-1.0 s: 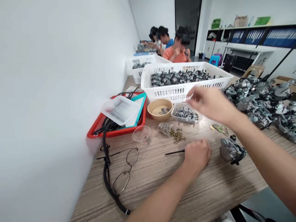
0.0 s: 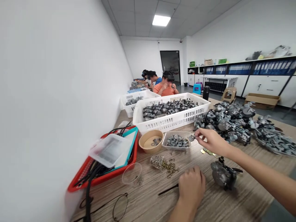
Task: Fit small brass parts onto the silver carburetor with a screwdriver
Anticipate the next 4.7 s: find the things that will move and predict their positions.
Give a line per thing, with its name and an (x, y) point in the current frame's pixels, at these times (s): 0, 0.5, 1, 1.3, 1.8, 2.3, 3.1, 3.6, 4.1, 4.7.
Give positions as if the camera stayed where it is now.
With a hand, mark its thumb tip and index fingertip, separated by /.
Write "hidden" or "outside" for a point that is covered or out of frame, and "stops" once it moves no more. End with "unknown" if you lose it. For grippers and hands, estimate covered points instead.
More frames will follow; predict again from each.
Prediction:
black-shafted screwdriver: (174, 187) (173, 186) (175, 191) (174, 191) (174, 191) (176, 191) (191, 182) (190, 183) (190, 182) (178, 172)
silver carburetor: (224, 175) (222, 178) (227, 187) (225, 185) (224, 185) (229, 188) stops
small silver valve cap with stem: (191, 138) (216, 164) (240, 195) (232, 194) (232, 195) (236, 195) stops
left hand: (198, 173)/(197, 174) (197, 170)/(196, 176) (202, 179)/(200, 185) (202, 178)/(200, 185) (202, 178)/(200, 184) (204, 179)/(201, 183) (226, 215)/(216, 216) (226, 216)/(215, 218) (222, 213)/(213, 217) (199, 195)/(195, 203)
right hand: (196, 137)/(195, 138) (221, 162)/(221, 167) (246, 196)/(248, 202) (238, 195)/(239, 200) (234, 197)/(234, 195) (243, 183)/(242, 174) (185, 158)/(187, 159) (190, 155)/(191, 156) (193, 154)/(193, 155) (202, 151)/(202, 151)

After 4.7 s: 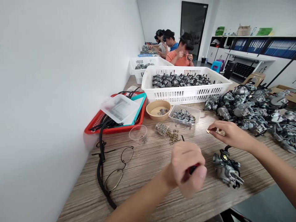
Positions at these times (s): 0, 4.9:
left hand: (206, 170)/(198, 174) (251, 131)/(241, 160)
right hand: (210, 131)/(209, 132) (232, 176)/(229, 169)

